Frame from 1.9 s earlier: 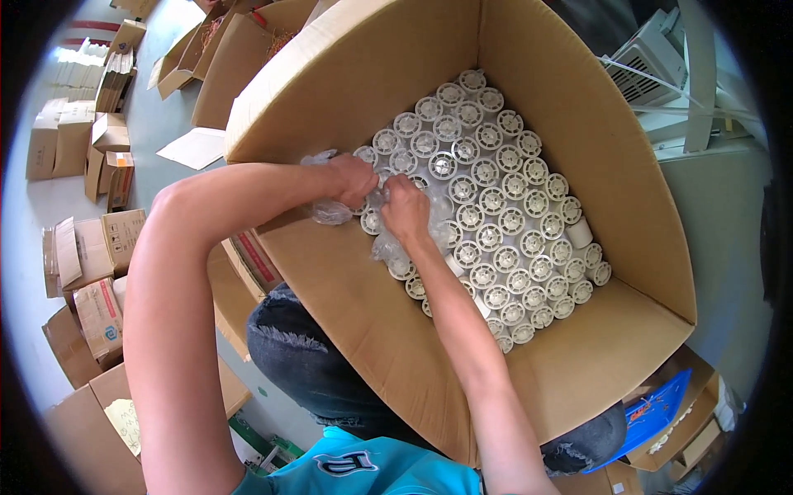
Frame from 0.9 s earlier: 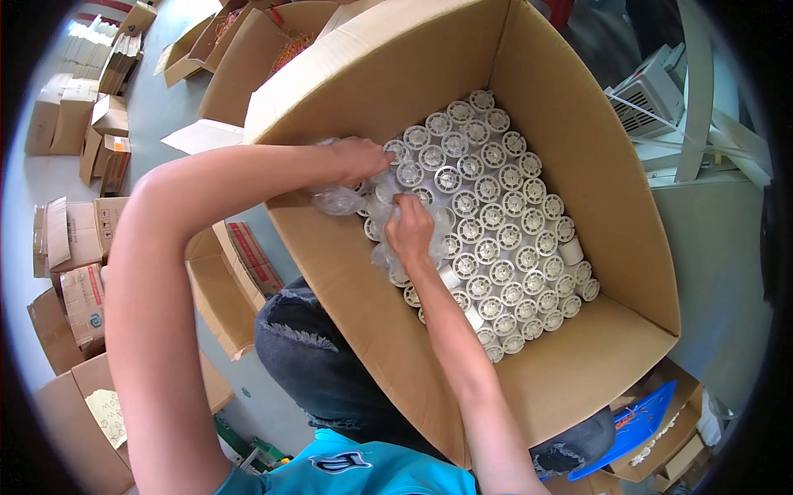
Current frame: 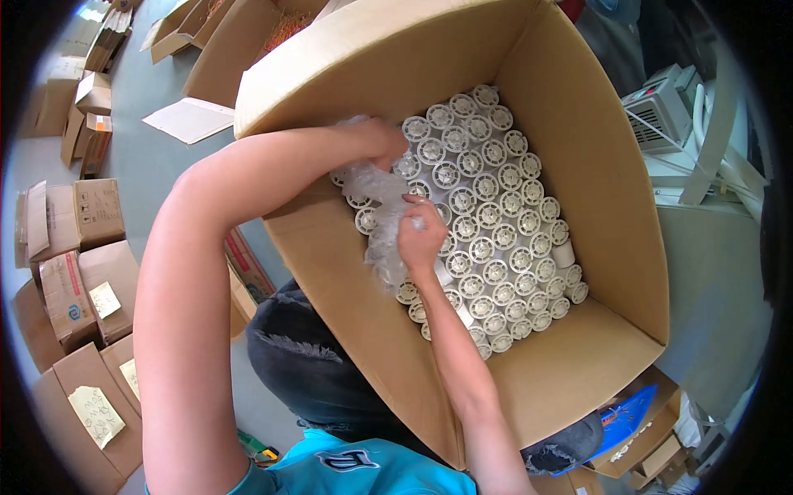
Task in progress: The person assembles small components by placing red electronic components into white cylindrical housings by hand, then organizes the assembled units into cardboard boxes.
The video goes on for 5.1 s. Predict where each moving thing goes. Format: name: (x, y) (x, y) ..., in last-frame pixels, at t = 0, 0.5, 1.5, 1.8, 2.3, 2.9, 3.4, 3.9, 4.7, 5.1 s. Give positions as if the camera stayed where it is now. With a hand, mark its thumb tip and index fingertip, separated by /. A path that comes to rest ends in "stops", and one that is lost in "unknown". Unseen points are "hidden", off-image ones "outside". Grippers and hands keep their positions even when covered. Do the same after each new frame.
bunch of clear plastic bags: (369, 177) (385, 172) (396, 159) (379, 167) (383, 168) (381, 168) (380, 171) (385, 170) stops
bunch of clear plastic bags: (392, 245) (425, 218) (428, 213) (444, 212) (431, 206) (428, 206) (425, 210) (438, 203) (460, 192) (451, 176)
left hand: (375, 167)/(380, 159) (395, 154)/(401, 147) (402, 149)/(408, 141) (394, 152)/(399, 146) (397, 149)/(404, 145) (397, 148)/(402, 146) (391, 152)/(399, 149) (399, 146)/(402, 145) (405, 147)/(410, 141) (408, 146)/(409, 143)
right hand: (408, 215)/(408, 213) (419, 173)/(420, 163) (457, 165)/(459, 158) (442, 170)/(442, 155) (436, 153)/(441, 147) (437, 158)/(439, 155) (441, 161)/(445, 154) (464, 153)/(470, 147) (456, 154)/(458, 149) (476, 138)/(478, 138)

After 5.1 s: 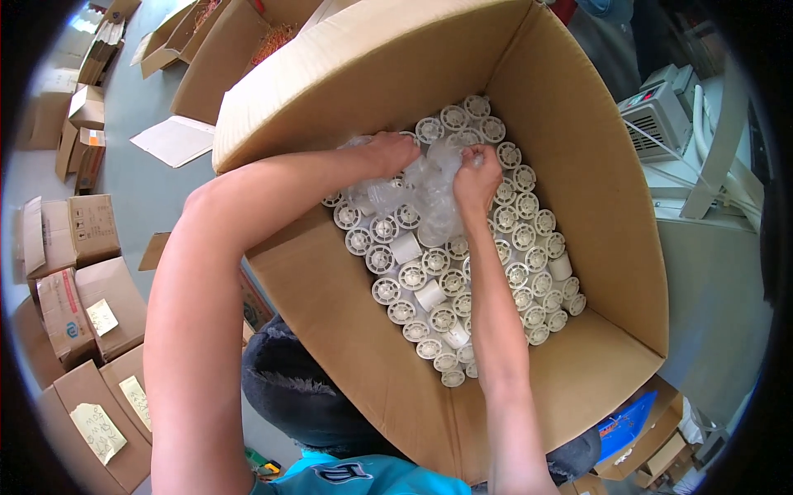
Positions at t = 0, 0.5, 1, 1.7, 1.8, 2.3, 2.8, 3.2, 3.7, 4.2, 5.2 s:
bunch of clear plastic bags: (377, 189) (386, 185) (388, 186) (387, 183) (388, 182) (402, 175) (434, 148) (406, 174) (409, 182) (402, 180) (433, 172)
bunch of clear plastic bags: (444, 192) (482, 195) (479, 190) (493, 218) (496, 205) (493, 182) (490, 184) (493, 191) (494, 163) (483, 159) (523, 260)
left hand: (399, 161)/(399, 157) (400, 157)/(402, 154) (408, 154)/(408, 148) (416, 159)/(406, 152) (421, 163)/(406, 153) (414, 151)/(417, 146) (445, 111)/(444, 108) (425, 138)/(436, 125) (419, 144)/(423, 133) (422, 150)/(423, 142) (448, 133)/(451, 122)
right hand: (468, 151)/(471, 150) (498, 146)/(498, 136) (471, 146)/(476, 141) (504, 176)/(504, 165) (501, 165)/(502, 157) (490, 134)/(497, 134) (493, 144)/(494, 141) (502, 148)/(501, 141) (509, 106)/(512, 97) (487, 120)/(489, 117) (511, 210)/(531, 185)

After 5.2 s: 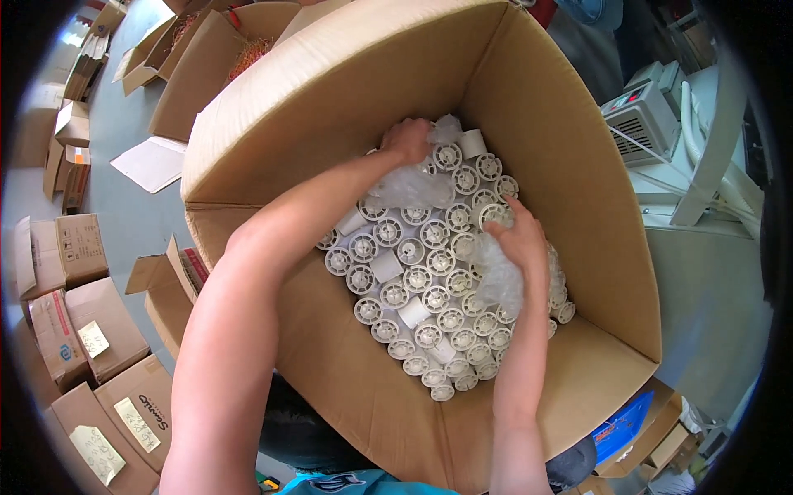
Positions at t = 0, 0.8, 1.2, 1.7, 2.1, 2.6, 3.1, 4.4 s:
bunch of clear plastic bags: (411, 186) (395, 180) (398, 176) (437, 171) (525, 387) (570, 396) (590, 334) (567, 294)
bunch of clear plastic bags: (507, 272) (485, 209) (484, 182) (570, 400) (571, 372) (587, 409) (586, 339) (563, 301)
left hand: (426, 145)/(428, 133) (425, 153)/(428, 142) (431, 153)/(433, 147) (491, 114)/(492, 87) (618, 342)/(619, 311) (613, 402)/(636, 363) (589, 344)/(591, 302) (584, 254)/(599, 274)
right hand: (493, 222)/(513, 195) (491, 159)/(500, 154) (482, 128)/(490, 124) (577, 349)/(584, 335) (634, 340)/(595, 293) (628, 381)/(611, 385) (607, 330)/(603, 321) (551, 326)/(583, 297)

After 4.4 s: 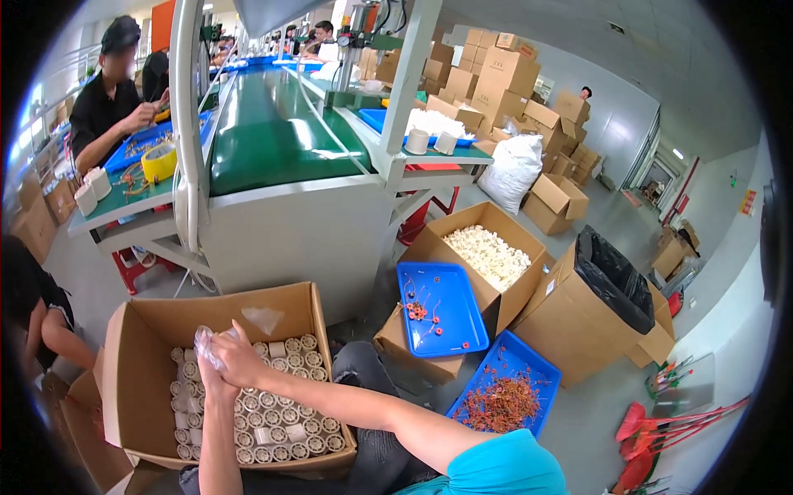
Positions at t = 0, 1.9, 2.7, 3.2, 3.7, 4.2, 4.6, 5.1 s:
bunch of clear plastic bags: (211, 349) (225, 387) (176, 430) (189, 356) (201, 359) (208, 353) (215, 344) (222, 348)
bunch of clear plastic bags: (214, 351) (232, 388) (275, 379) (231, 351) (240, 371) (227, 369) (232, 354) (245, 351)
left hand: (200, 335)/(214, 330) (219, 375)/(223, 384) (187, 409)/(179, 401) (186, 346)/(184, 346) (192, 349)/(196, 347) (201, 353)/(208, 348) (188, 345)/(185, 341) (211, 351)/(213, 353)
right hand: (216, 361)/(210, 342) (231, 389)/(239, 389) (268, 370)/(270, 368) (227, 336)/(220, 336) (216, 356)/(226, 357) (218, 371)/(211, 359) (228, 346)/(227, 345) (234, 337)/(234, 329)

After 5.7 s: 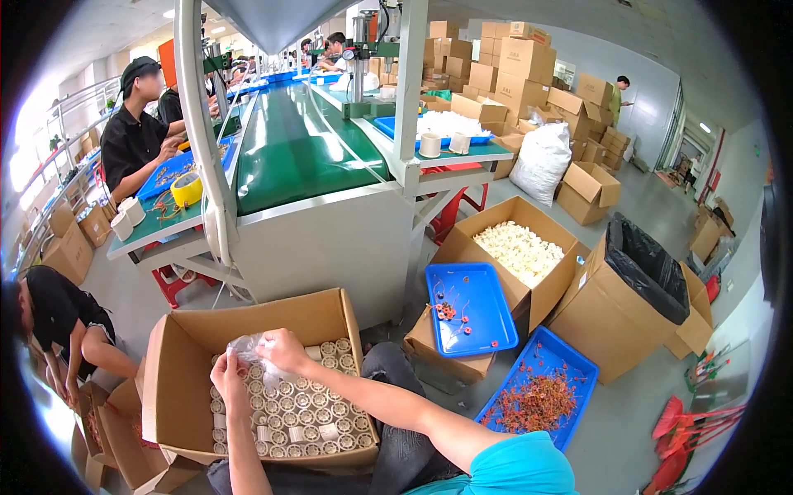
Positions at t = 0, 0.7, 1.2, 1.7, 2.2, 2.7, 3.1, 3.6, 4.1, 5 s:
bunch of clear plastic bags: (247, 351) (250, 357) (265, 355) (244, 352) (246, 346) (252, 349) (261, 358) (268, 356) (262, 352) (264, 348)
bunch of clear plastic bags: (271, 365) (276, 363) (283, 358) (282, 353) (272, 380) (271, 367) (273, 370) (272, 361) (266, 357) (266, 352)
left hand: (231, 352)/(238, 354) (234, 350)/(240, 357) (258, 360)/(247, 346) (237, 358)/(232, 355) (242, 359)/(240, 356) (243, 353)/(248, 357) (253, 354)/(255, 361) (272, 365)/(262, 353) (261, 363)/(255, 350) (268, 362)/(266, 351)
right hand: (257, 348)/(263, 348) (257, 352)/(257, 339) (270, 343)/(273, 340) (261, 324)/(260, 336) (254, 360)/(249, 362) (255, 353)/(247, 356) (259, 351)/(250, 351) (267, 337)/(257, 343) stops

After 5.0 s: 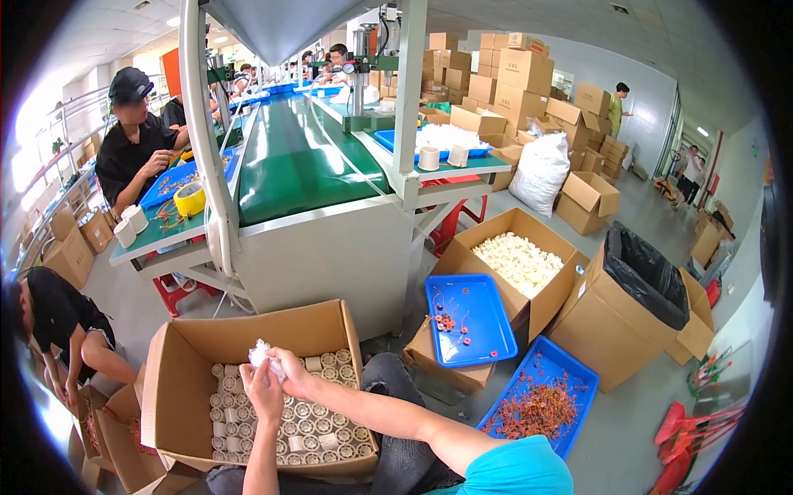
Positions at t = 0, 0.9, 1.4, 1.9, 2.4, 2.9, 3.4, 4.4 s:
right hand: (266, 353)/(256, 352) (262, 355)/(251, 343) (262, 363)/(253, 351) (265, 359)/(249, 342) (268, 356)/(258, 346) (276, 357)/(260, 348) (280, 355)/(271, 346) (269, 352)/(262, 338)

